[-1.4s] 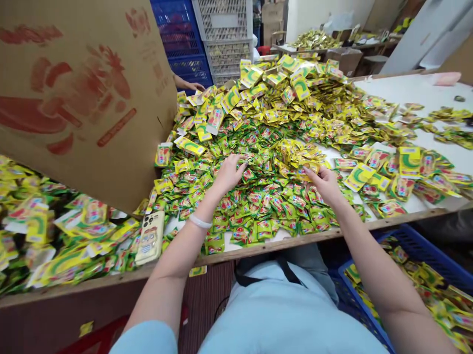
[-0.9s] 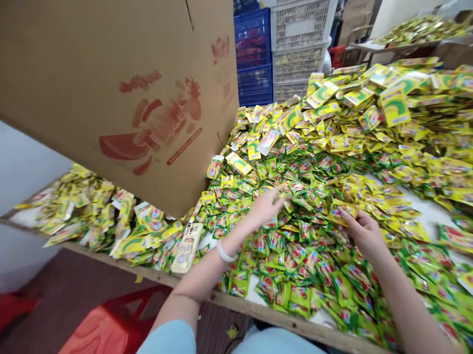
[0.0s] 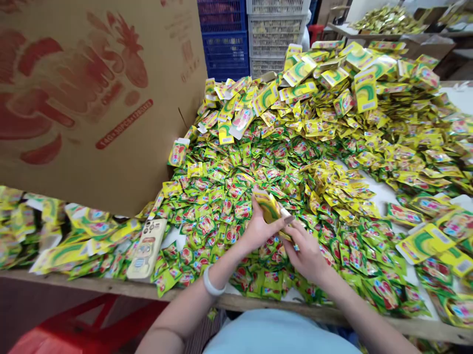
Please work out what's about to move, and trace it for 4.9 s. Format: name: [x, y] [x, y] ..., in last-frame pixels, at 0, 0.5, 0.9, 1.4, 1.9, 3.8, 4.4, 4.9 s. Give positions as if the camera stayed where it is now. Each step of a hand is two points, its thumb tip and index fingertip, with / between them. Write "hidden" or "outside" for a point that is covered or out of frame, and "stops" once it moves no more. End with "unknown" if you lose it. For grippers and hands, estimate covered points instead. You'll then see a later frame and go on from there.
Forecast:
bunch of yellow and green candy sachets: [286, 232] [288, 205] [275, 225] [279, 228] hidden hidden hidden hidden
small yellow-green candy box: [268, 206] [265, 219] [266, 228] [269, 232] [272, 235] hidden hidden hidden
left hand: [287, 216]/[270, 192] [277, 235]/[277, 230] [284, 255]/[279, 241] [286, 260]/[283, 243] [288, 261]/[296, 231] [298, 130]/[301, 121] [302, 128]/[303, 117] [286, 146]/[298, 140]
right hand: [283, 240]/[273, 230] [285, 212]/[287, 206] [277, 225]/[268, 229] [281, 231]/[275, 228] [280, 245]/[275, 249] [345, 131]/[358, 124] [355, 122]/[362, 119] [345, 148]/[342, 144]

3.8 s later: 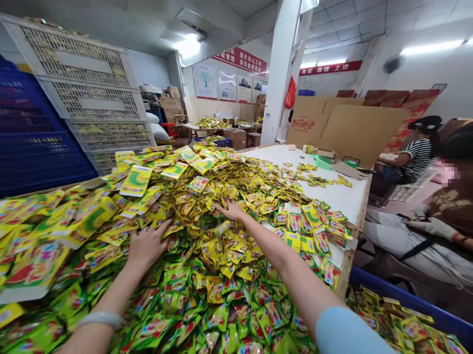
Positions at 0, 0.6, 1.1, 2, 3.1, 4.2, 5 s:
left hand: [170, 233]/[171, 220] [174, 227]/[172, 215] [162, 259]/[176, 240] outside outside outside outside
right hand: [215, 209]/[224, 197] [220, 197]/[226, 191] [221, 224]/[221, 218] [186, 343]/[174, 300] [189, 231]/[189, 221] [120, 258]/[101, 236] [229, 298]/[224, 301]

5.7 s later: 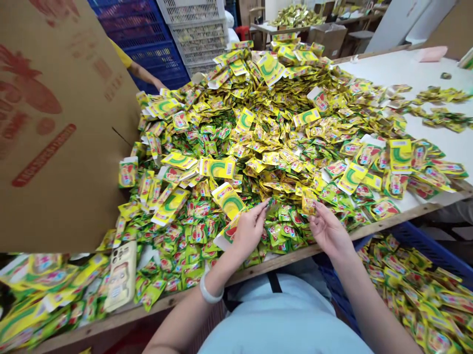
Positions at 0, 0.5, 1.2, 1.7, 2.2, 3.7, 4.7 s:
small yellow-green candy box: [229, 232] [229, 232] [240, 247] [266, 254] [270, 256] [332, 150] [332, 150]
small yellow-green candy box: [229, 201] [229, 201] [229, 201] [229, 201] [229, 201] [229, 201] [242, 215]
bunch of yellow and green candy sachets: [309, 203] [281, 232] [271, 242] [291, 230] [283, 251] hidden hidden
bunch of yellow and green candy sachets: hidden hidden hidden hidden hidden [265, 224] [290, 193]
left hand: [266, 211]/[271, 200] [273, 238]/[273, 234] [232, 259]/[218, 226] [284, 278]/[284, 251] [286, 282]/[279, 227] [258, 217]/[262, 224] [242, 226]/[252, 209]
right hand: [314, 207]/[312, 204] [279, 238]/[283, 221] [266, 250]/[260, 244] [294, 240]/[294, 234] [288, 260]/[282, 263] [271, 218]/[275, 224] [289, 196]/[290, 191]

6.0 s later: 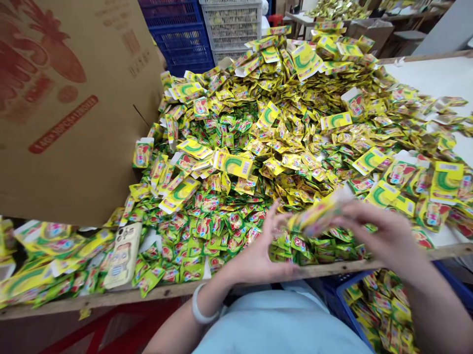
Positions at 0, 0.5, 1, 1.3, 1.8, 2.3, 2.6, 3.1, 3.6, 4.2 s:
small yellow-green candy box: [319, 213] [363, 137] stops
small yellow-green candy box: [234, 164] [234, 164] [234, 164] [234, 164] [234, 164] [244, 169] [263, 192] [264, 216] [270, 220] [274, 224]
bunch of yellow and green candy sachets: hidden hidden [288, 192] [265, 228] [266, 222] [290, 213] [290, 215] [313, 211] [315, 204] [300, 220]
left hand: [299, 265]/[288, 213] [233, 218]/[229, 211] [249, 213]/[240, 198] [268, 224]/[265, 222] [265, 223]/[267, 219] [240, 177]/[249, 161] [255, 207]/[247, 181] [282, 236]/[275, 222] [290, 243]/[282, 223] [291, 251]/[285, 237]
right hand: [337, 221]/[333, 221] [289, 201]/[287, 203] [289, 203]/[285, 203] [285, 225]/[274, 232] [268, 229]/[262, 205] [286, 217]/[279, 212] [285, 219]/[279, 210] [308, 221]/[304, 212] [311, 212]/[301, 205] [304, 219]/[294, 215]

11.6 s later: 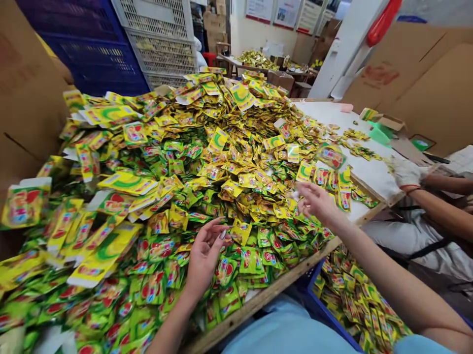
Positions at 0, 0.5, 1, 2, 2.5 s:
small yellow-green candy box: [330, 156] [332, 166] stops
small yellow-green candy box: [106, 254] [106, 254] [106, 254] [99, 266] [167, 295]
bunch of yellow and green candy sachets: hidden hidden [277, 216] [247, 236] [224, 257]
left hand: [223, 234]/[221, 221] [251, 241]/[250, 225] [240, 221]/[238, 231] [140, 274]/[137, 256] [165, 281]/[182, 251]
right hand: [297, 193]/[292, 189] [276, 209]/[272, 210] [284, 219]/[282, 222] [249, 247]/[246, 243] [226, 272]/[219, 268]

